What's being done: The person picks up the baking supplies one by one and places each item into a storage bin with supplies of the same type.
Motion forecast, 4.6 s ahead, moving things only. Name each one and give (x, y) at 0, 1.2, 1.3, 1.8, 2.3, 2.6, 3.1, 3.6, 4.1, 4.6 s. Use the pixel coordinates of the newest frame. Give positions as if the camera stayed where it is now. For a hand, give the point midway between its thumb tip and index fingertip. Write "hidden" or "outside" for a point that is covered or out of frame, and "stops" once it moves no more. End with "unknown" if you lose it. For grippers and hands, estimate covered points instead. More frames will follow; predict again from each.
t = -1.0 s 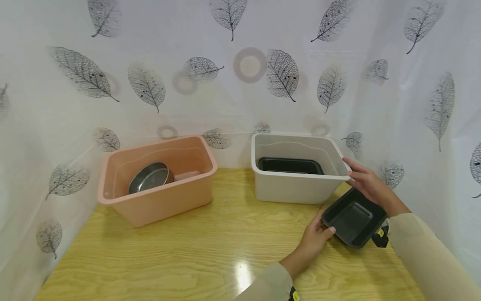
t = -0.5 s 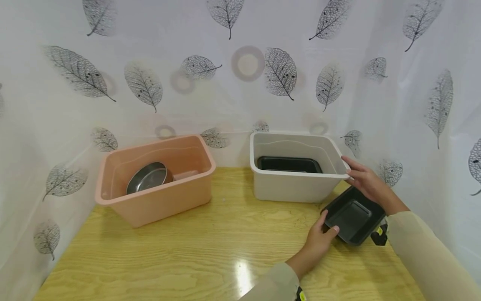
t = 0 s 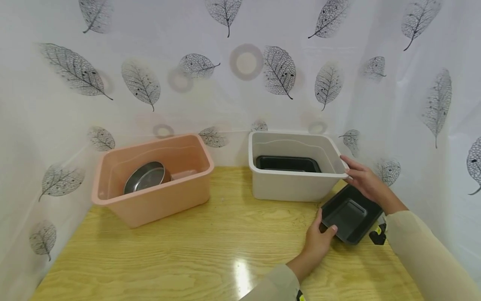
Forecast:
black rectangular loaf pan: (351, 215) (336, 221) (335, 223) (330, 228) (330, 228) (329, 229) (318, 227) (304, 222) (297, 206) (291, 181)
left hand: (328, 216) (303, 219) (300, 219) (293, 219) (296, 221) (292, 220) (282, 216) (266, 208) (256, 194) (249, 171)

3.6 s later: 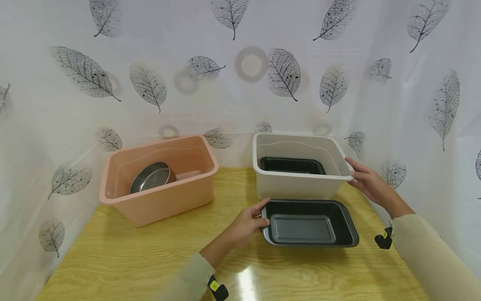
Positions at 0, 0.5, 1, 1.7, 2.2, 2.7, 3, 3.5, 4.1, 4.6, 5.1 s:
black rectangular loaf pan: (308, 223) (301, 208) (295, 182) (294, 155) (298, 152) (299, 158) (299, 160) (298, 161) (293, 163) (293, 167) (293, 167)
left hand: (270, 209) (260, 195) (254, 172) (256, 146) (266, 140) (274, 144) (278, 146) (280, 149) (277, 146) (279, 141) (278, 141)

